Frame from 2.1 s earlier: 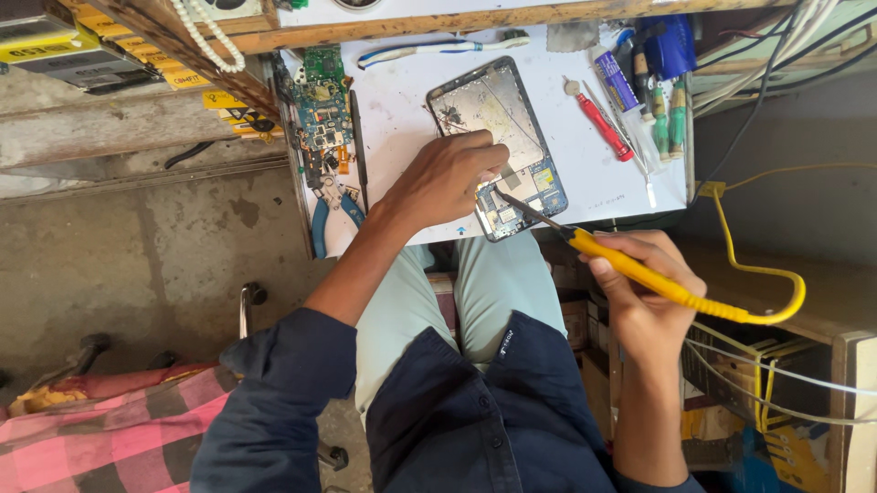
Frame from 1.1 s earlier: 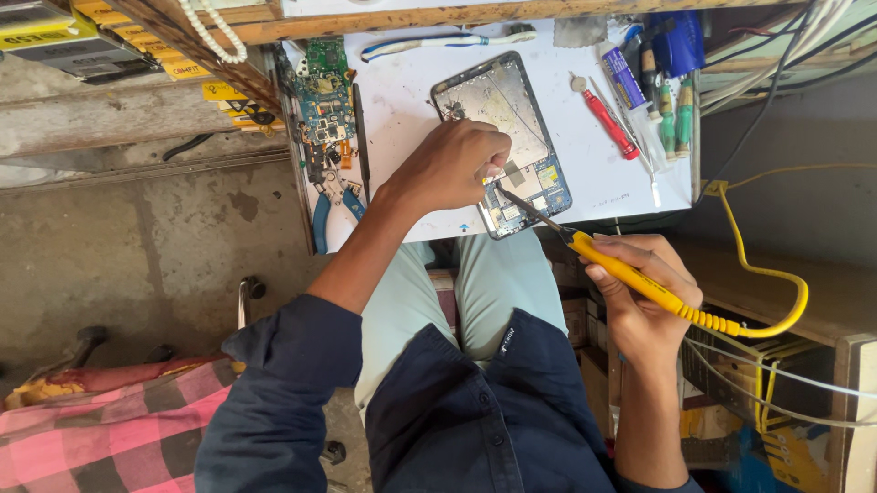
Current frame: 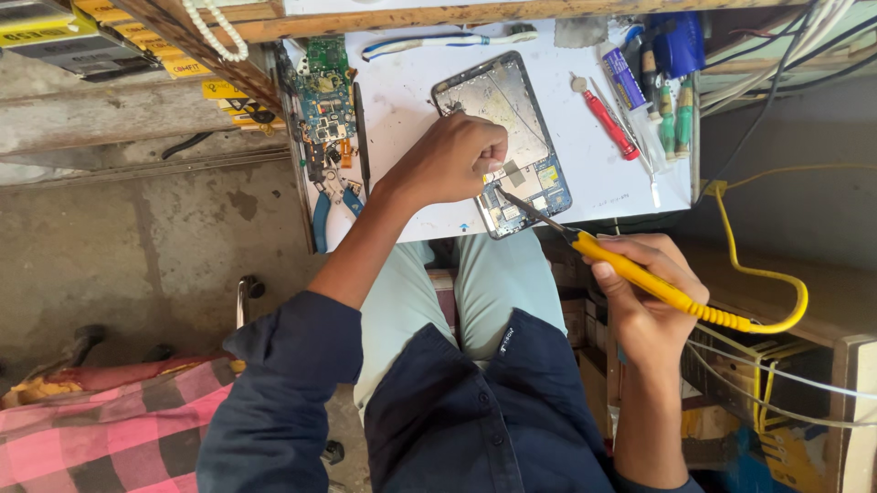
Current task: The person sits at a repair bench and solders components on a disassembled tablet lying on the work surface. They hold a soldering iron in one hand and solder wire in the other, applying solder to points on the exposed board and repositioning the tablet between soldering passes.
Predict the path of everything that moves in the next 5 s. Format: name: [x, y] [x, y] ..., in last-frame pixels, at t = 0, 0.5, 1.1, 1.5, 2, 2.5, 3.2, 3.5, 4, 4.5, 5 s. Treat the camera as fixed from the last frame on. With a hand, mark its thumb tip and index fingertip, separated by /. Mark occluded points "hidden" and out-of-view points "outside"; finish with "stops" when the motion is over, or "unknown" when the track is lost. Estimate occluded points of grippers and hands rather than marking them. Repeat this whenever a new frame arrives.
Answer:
yellow soldering iron: [629, 270] [638, 267] [641, 270] [633, 263] [604, 265] [604, 266] [605, 266] [601, 267] stops
thin solder wire: [491, 173] [492, 166] [496, 160] [498, 154] stops
left hand: [477, 165]/[486, 160] [489, 161]/[483, 157] [489, 152]/[485, 153] stops
right hand: [595, 260]/[605, 241] [611, 257]/[620, 241] [613, 256]/[624, 240] [605, 251]/[617, 235] [579, 252]/[588, 233] [578, 253]/[587, 234] [578, 251]/[588, 232] [575, 253]/[583, 232] [580, 257]/[576, 233] [577, 254]/[578, 232] [571, 254]/[578, 231]

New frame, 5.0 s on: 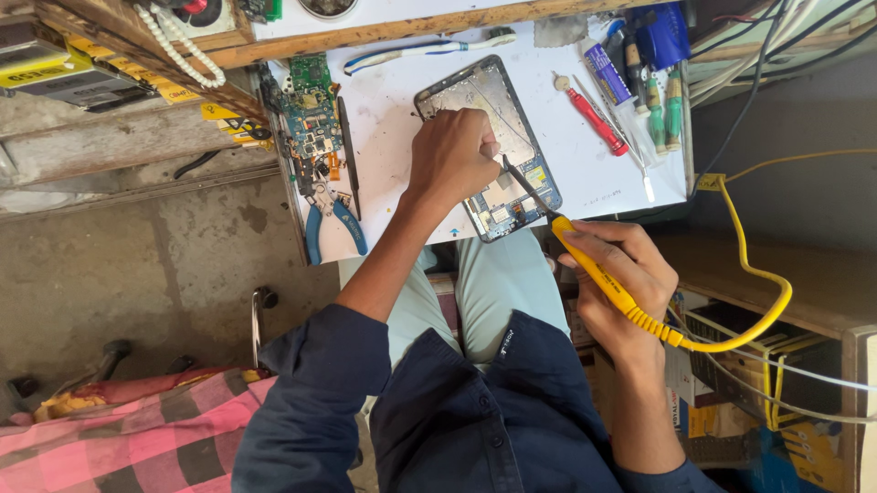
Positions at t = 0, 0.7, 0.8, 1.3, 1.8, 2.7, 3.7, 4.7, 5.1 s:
right hand: [568, 253]/[572, 230] [576, 252]/[565, 225] [573, 252]/[565, 225] [577, 255]/[564, 224] [571, 254]/[569, 229] [572, 239]/[565, 212] [565, 241]/[571, 214] [560, 243]/[565, 216] [577, 254]/[557, 219]

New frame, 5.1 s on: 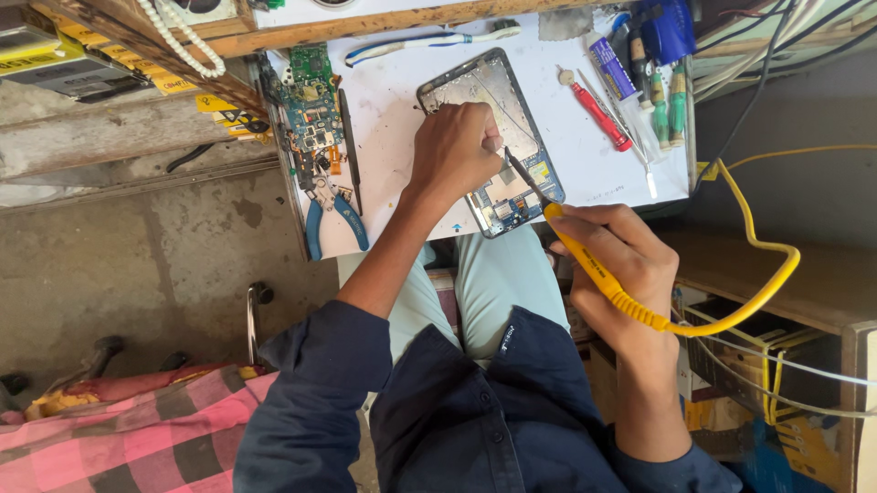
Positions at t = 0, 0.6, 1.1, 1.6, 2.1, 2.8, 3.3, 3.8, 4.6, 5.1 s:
yellow soldering iron: [582, 255] [563, 271] [573, 268] [577, 265] [574, 266] [565, 266] [564, 263] [570, 261] [590, 255] [583, 255]
right hand: [579, 250]/[560, 215] [566, 276]/[542, 228] [578, 270]/[556, 226] [575, 257]/[557, 223] [559, 253]/[552, 222] [567, 265]/[545, 224] [569, 269]/[543, 223] [564, 257]/[548, 221] [576, 242]/[570, 211] [571, 244]/[561, 214]

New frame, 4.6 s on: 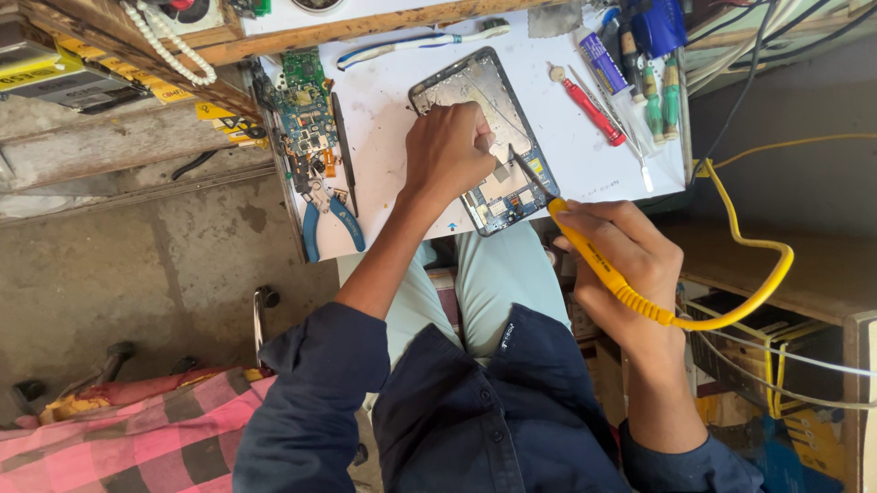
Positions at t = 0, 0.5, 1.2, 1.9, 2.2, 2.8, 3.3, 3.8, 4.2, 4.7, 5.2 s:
yellow soldering iron: [586, 251] [579, 250] [576, 251] [572, 245] stops
right hand: [573, 238]/[565, 207] [568, 240]/[556, 211] [562, 241]/[552, 212] [582, 254]/[548, 205] [584, 250]/[545, 197] [574, 228]/[548, 192] [565, 229]/[548, 195] [564, 226]/[559, 198] [566, 236]/[553, 202] [560, 233]/[551, 202] [559, 230]/[549, 202]

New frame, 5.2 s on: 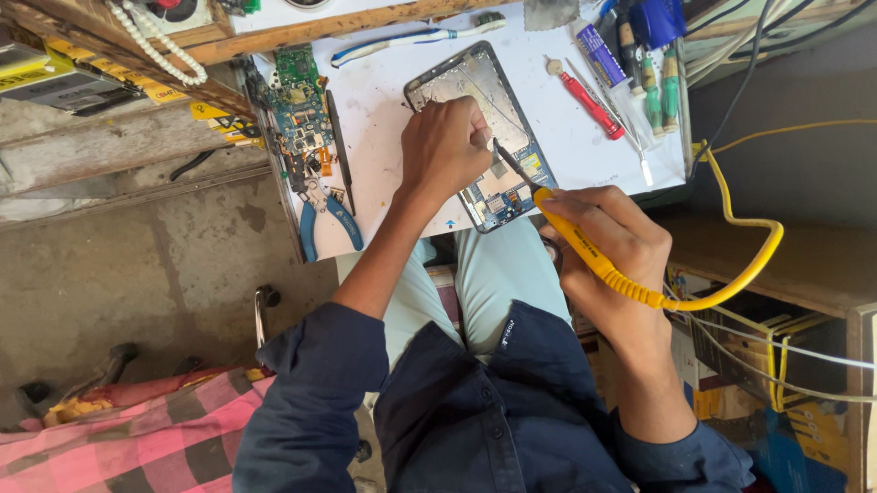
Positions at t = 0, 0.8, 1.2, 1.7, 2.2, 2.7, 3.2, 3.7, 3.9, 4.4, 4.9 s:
yellow soldering iron: [574, 238] [580, 220] [580, 222] [582, 226] [595, 223] [595, 226] [589, 229] [589, 226] [590, 220] [592, 224] [584, 225]
right hand: [559, 226]/[548, 198] [561, 216]/[548, 180] [559, 215]/[551, 185] [558, 218]/[552, 186] [578, 218]/[565, 187] [569, 221]/[569, 193] [566, 221]/[560, 192] [568, 219]/[560, 192] [575, 218]/[559, 187] [570, 216]/[561, 186] [563, 215]/[555, 187]

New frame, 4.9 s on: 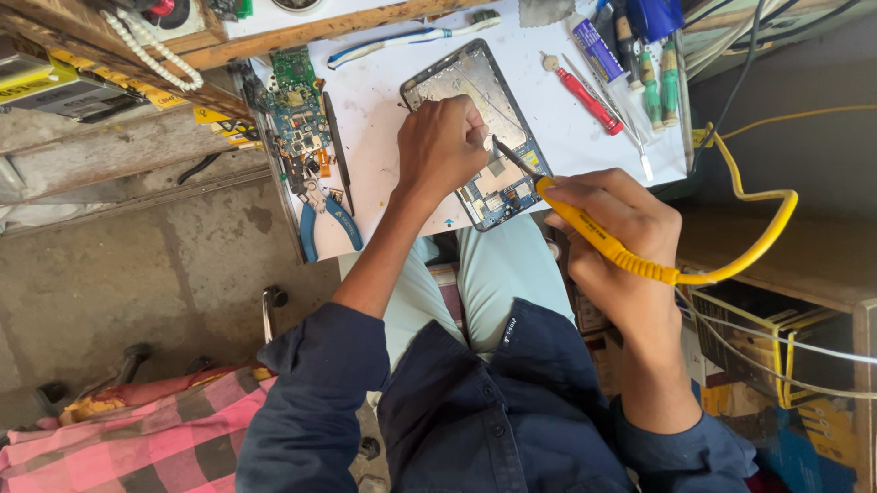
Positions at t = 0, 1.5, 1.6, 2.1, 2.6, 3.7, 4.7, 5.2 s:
right hand: [563, 212]/[553, 184] [566, 215]/[557, 184] [565, 214]/[558, 185] [561, 218]/[552, 188] [572, 229]/[546, 190] [573, 224]/[554, 194] [574, 223]/[556, 192] [583, 220]/[560, 192]

